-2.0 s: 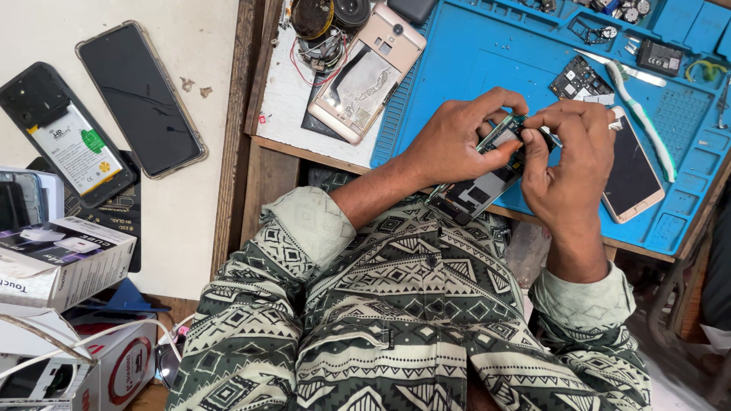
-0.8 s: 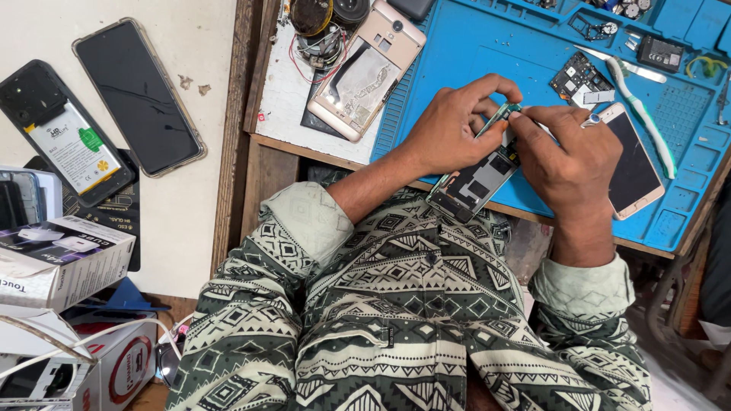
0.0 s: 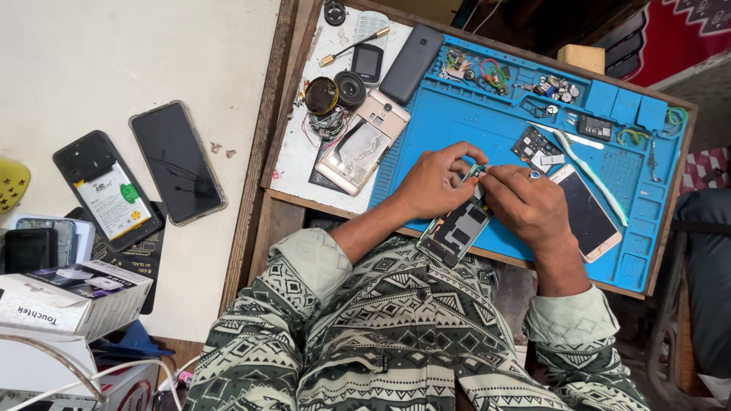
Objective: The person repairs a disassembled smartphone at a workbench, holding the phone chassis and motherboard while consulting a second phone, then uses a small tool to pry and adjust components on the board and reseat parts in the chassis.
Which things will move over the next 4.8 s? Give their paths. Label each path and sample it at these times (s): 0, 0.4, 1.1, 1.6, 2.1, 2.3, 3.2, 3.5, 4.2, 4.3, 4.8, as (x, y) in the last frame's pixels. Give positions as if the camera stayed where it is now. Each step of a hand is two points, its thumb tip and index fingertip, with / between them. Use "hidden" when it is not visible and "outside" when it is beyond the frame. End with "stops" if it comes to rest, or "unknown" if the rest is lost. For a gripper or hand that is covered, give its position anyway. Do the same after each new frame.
open green phone chassis with motherboard: (458, 220) (460, 220) (461, 212) (463, 213) (474, 216) (476, 216) (478, 213) stops
left hand: (473, 182)/(481, 163) (475, 181)/(484, 162) (476, 174)/(484, 154) (479, 177)/(486, 150) (488, 184)/(495, 151) (488, 184)/(496, 153) (491, 179)/(498, 150) stops
right hand: (489, 182)/(484, 176) (493, 181)/(488, 175) (483, 178)/(486, 165) (490, 174)/(495, 166) (509, 169)/(514, 168) (508, 170)/(516, 170) (498, 173)/(506, 169) (498, 173)/(504, 168) (500, 175)/(508, 170) (499, 174)/(506, 170) (496, 170)/(503, 166)

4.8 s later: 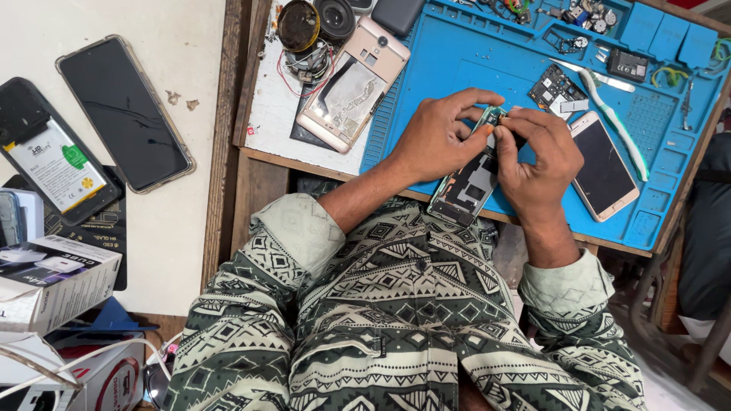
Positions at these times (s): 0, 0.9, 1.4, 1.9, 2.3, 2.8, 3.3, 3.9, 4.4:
open green phone chassis with motherboard: (471, 171) (471, 169) (473, 170) (473, 170) (472, 170) (469, 171) (478, 152) stops
left hand: (489, 131)/(498, 97) (487, 130)/(498, 94) (485, 131)/(502, 97) (490, 134)/(503, 99) (489, 134)/(506, 97) (485, 133)/(503, 99) (479, 116)/(490, 74) stops
right hand: (498, 126)/(506, 121) (496, 124)/(502, 118) (509, 124)/(516, 108) (502, 127)/(512, 112) (501, 125)/(510, 113) (499, 123)/(507, 110) (538, 111)/(524, 98) (522, 114)/(520, 101) (520, 112)/(521, 101)

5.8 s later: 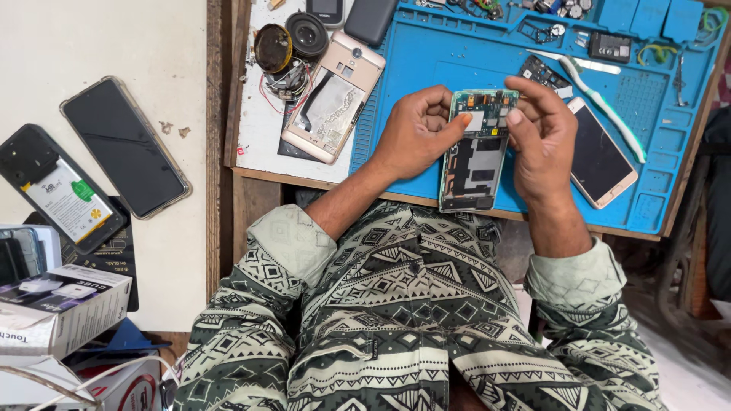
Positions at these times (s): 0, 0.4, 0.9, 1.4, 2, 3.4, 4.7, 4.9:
open green phone chassis with motherboard: (476, 150) (471, 111) (475, 111) (469, 113) (458, 108) (423, 134) (441, 131) (443, 129)
small SIM card tray: (562, 92) (562, 92) (562, 92) (562, 92) (553, 91) (481, 125) (561, 101) (621, 72)
left hand: (469, 117)/(464, 118) (451, 93)/(447, 87) (458, 93)/(445, 98) (450, 95)/(442, 96) (431, 81)/(428, 94) (422, 81)/(442, 65) (437, 92)/(440, 56) (437, 91)/(431, 41)
right hand: (506, 113)/(510, 87) (448, 161)/(488, 99) (458, 161)/(469, 106) (458, 163)/(462, 110) (550, 103)/(565, 82) (490, 129)/(495, 119) (560, 95)/(568, 89) (622, 73)/(633, 64)

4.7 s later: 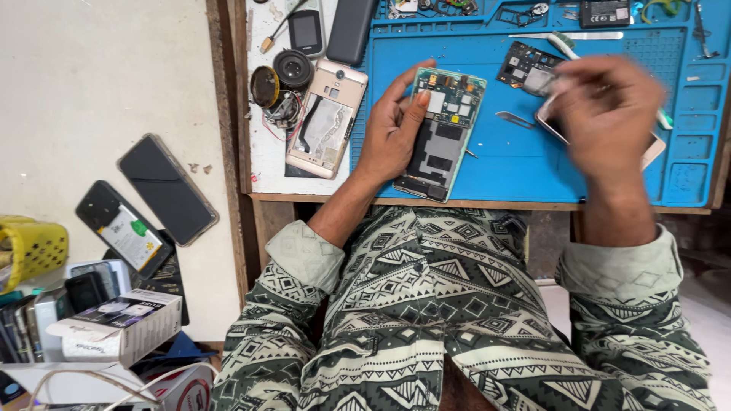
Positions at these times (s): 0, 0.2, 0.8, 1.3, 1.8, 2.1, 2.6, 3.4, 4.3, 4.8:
open green phone chassis with motherboard: (441, 134) (441, 132) (434, 141) (432, 143) (428, 141) (420, 140) (412, 140) (438, 137) stops
small SIM card tray: (560, 83) (624, 41) (502, 110) (484, 124) (486, 127) (486, 134) (458, 149) (490, 117) stops
left hand: (428, 98)/(429, 62) (427, 98)/(416, 51) (429, 96)/(437, 59) (435, 103)/(441, 61) (432, 101)/(440, 61) (423, 98)/(435, 58) (417, 96)/(430, 59) (437, 102)/(430, 55) (443, 106)/(433, 59) (444, 107)/(433, 60)
right hand: (560, 78)/(567, 70) (626, 42)/(638, 30) (517, 111)/(522, 106) (490, 132)/(496, 126) (493, 134)/(499, 130) (496, 131)/(501, 121) (466, 145)/(459, 119) (491, 123)/(500, 110) (493, 121)/(502, 115) (493, 123)/(498, 116)

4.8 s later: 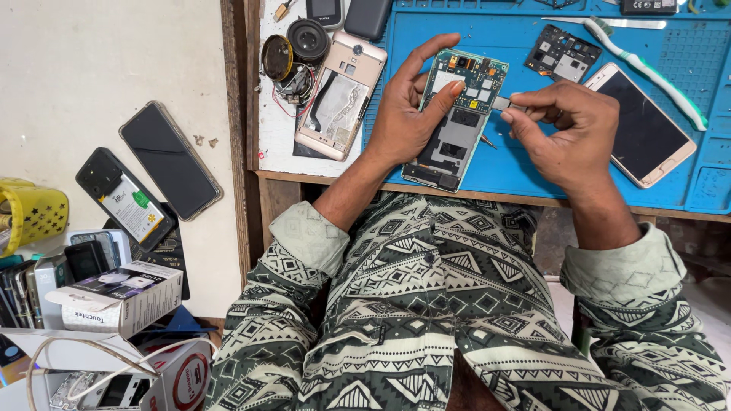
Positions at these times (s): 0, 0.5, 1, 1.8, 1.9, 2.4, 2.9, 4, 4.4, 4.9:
open green phone chassis with motherboard: (456, 119) (462, 118) (467, 117) (468, 116) (468, 116) (467, 115) (471, 118) (479, 121) stops
small SIM card tray: (507, 105) (515, 103) (523, 94) (518, 94) (515, 94) (514, 94) (518, 98) (519, 124) (519, 124) hidden
left hand: (460, 89)/(453, 37) (467, 95)/(453, 35) (476, 115)/(453, 37) (477, 115)/(453, 42) (477, 114)/(452, 43) (477, 114)/(452, 43) (480, 118)/(458, 45) (489, 122)/(466, 43) (491, 123)/(468, 45) (489, 124)/(479, 53)
right hand: (510, 111)/(516, 103) (512, 112)/(528, 95) (539, 90)/(539, 92) (530, 92)/(532, 95) (526, 92)/(529, 95) (522, 94)/(529, 95) (530, 92)/(535, 100) (535, 84)/(534, 78) (538, 85)/(533, 80) (520, 91)/(526, 77)

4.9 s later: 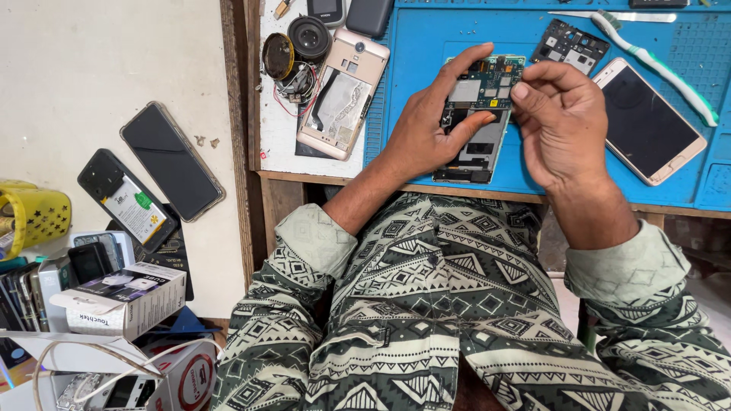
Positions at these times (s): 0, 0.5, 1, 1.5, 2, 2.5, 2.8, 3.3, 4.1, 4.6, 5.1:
open green phone chassis with motherboard: (480, 118) (477, 117) (475, 119) (473, 120) (473, 123) (472, 124) (473, 123) (473, 124) (467, 118) (457, 116) (459, 121)
left hand: (492, 120)/(482, 48) (491, 118)/(485, 53) (496, 123)/(505, 58) (494, 119)/(505, 56) (509, 130)/(506, 59) (508, 121)/(505, 63) (509, 120)/(506, 63) (505, 116)/(503, 62) (502, 93)/(483, 50) (488, 90)/(460, 45) (492, 101)/(466, 51)
right hand: (523, 86)/(529, 71) (516, 87)/(526, 69) (510, 92)/(526, 75) (509, 95)/(520, 83) (508, 99)/(518, 86) (507, 102)/(514, 90) (508, 102)/(514, 88) (506, 98)/(513, 79) (579, 64)/(572, 55) (551, 110)/(546, 91) (547, 109)/(551, 96)

